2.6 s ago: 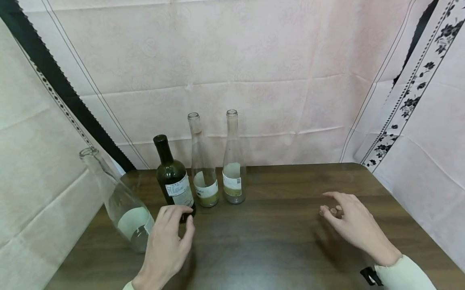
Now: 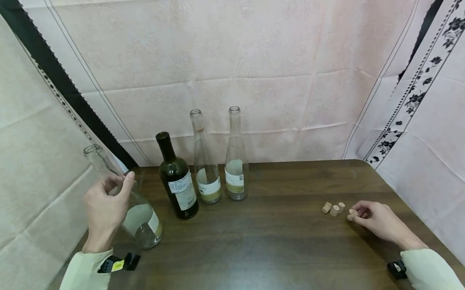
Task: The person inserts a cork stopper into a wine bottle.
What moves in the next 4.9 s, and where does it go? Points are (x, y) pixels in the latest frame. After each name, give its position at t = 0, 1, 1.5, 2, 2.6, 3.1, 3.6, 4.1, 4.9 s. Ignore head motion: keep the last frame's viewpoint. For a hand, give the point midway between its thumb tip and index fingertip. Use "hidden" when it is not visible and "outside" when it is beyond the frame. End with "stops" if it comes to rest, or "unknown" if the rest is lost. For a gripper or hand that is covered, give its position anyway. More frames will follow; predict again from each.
large clear glass bottle: (129, 203) (148, 214) (163, 216) (184, 217) (206, 218) (225, 216) (243, 213) (258, 212) (265, 213)
cork stopper: (352, 214) (349, 209) (344, 202) (339, 199) (333, 194) (322, 188) (302, 173) (283, 149) (272, 150)
left hand: (128, 180) (151, 190) (166, 192) (192, 193) (216, 197) (236, 197) (255, 196) (271, 196) (280, 197)
right hand: (348, 216) (348, 209) (341, 203) (337, 200) (331, 194) (320, 189) (300, 174) (279, 152) (267, 155)

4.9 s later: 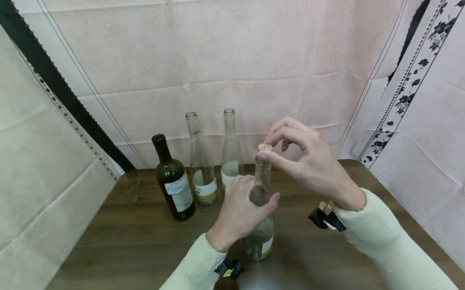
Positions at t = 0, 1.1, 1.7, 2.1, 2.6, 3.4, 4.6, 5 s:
large clear glass bottle: (259, 212) (256, 212) (236, 213) (222, 216) (202, 219) (165, 223) (127, 218) (121, 213)
cork stopper: (264, 151) (258, 152) (232, 154) (213, 157) (186, 160) (135, 167) (85, 162) (78, 157)
left hand: (273, 197) (267, 196) (246, 197) (231, 200) (210, 202) (172, 204) (133, 196) (123, 191)
right hand: (260, 155) (290, 156) (317, 174) (321, 187) (321, 200) (319, 199) (313, 201) (311, 200)

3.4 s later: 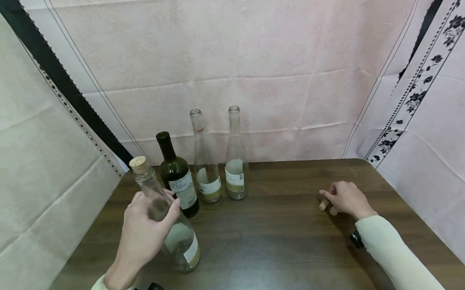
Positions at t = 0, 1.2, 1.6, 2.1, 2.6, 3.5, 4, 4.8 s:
large clear glass bottle: (169, 222) (131, 216) (125, 211) (124, 208) stops
dark green wine bottle: (177, 177) (177, 177) (177, 177) (177, 177) (177, 177) (179, 178) (179, 180) (183, 187)
cork stopper: (139, 165) (90, 159) (83, 154) stops
cork stopper: (324, 205) (321, 201) (321, 201) (320, 201) (321, 199) (321, 196) (319, 196) (316, 194)
left hand: (176, 202) (137, 194) (128, 189) (120, 185) (120, 175) (175, 154) (179, 159) (187, 167)
right hand: (324, 198) (318, 200) (316, 199) (317, 201) (317, 198) (318, 194) (316, 195) (312, 194)

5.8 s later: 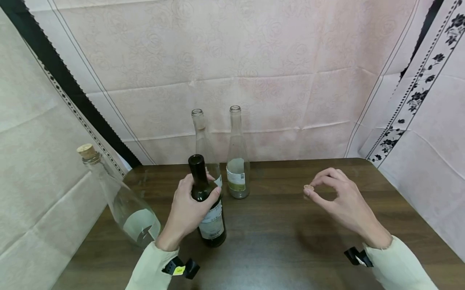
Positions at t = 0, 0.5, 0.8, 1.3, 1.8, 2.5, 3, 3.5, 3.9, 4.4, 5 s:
dark green wine bottle: (207, 203) (224, 210) (235, 215) (251, 220) (265, 222) (270, 220) (271, 221) (269, 221) (265, 219) (250, 216) (233, 213)
cork stopper: (307, 191) (304, 188) (302, 185) (294, 170) (275, 171) (274, 170) (274, 171) (274, 172) (268, 171) (250, 167) (227, 163)
left hand: (214, 184) (234, 193) (246, 199) (265, 206) (279, 208) (283, 210) (284, 210) (284, 210) (278, 209) (264, 202) (244, 198)
right hand: (305, 193) (302, 190) (301, 186) (297, 169) (276, 167) (273, 171) (272, 175) (274, 177) (285, 169) (306, 164) (322, 172)

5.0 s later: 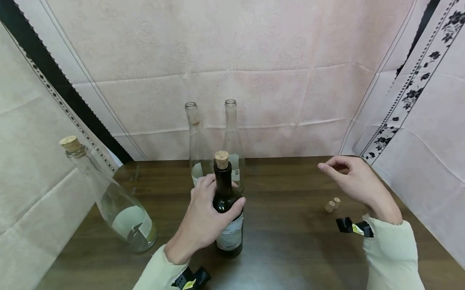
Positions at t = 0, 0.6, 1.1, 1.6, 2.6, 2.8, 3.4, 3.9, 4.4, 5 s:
dark green wine bottle: (227, 210) (212, 207) (200, 201) (189, 193) (174, 182) (172, 180) (165, 173) stops
cork stopper: (222, 160) (202, 154) (187, 149) (172, 142) (155, 133) (153, 131) (145, 125) stops
cork stopper: (336, 202) (336, 202) (336, 202) (336, 202) (336, 202) (336, 201) (335, 198) (335, 195) (335, 193) (330, 185)
left hand: (239, 195) (222, 190) (210, 183) (197, 175) (173, 163) (171, 162) (161, 154) (163, 145) (195, 128) (203, 138)
right hand: (318, 169) (333, 179) (337, 194) (334, 200) (335, 203) (335, 204) (335, 198) (334, 195) (334, 193) (326, 185)

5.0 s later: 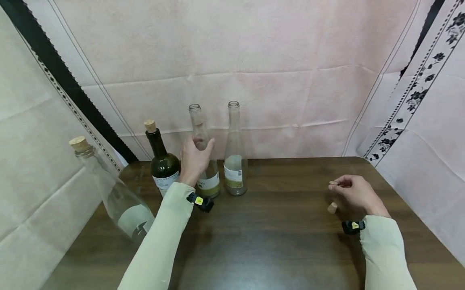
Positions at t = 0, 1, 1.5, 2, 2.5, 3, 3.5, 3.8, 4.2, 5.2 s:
slim clear glass bottle: (204, 155) (206, 169) (210, 174) (216, 182) (226, 192) (239, 199) (257, 212) (262, 218) stops
cork stopper: (333, 186) (331, 168) (332, 160) (330, 154) (330, 152) (322, 156) (313, 161) (304, 160) (277, 154) (269, 159)
left hand: (207, 139) (212, 155) (216, 163) (225, 174) (237, 184) (250, 195) (270, 209) (276, 214) stops
right hand: (329, 187) (327, 167) (328, 160) (328, 153) (328, 152) (320, 156) (312, 159) (303, 157) (273, 155) (264, 159)

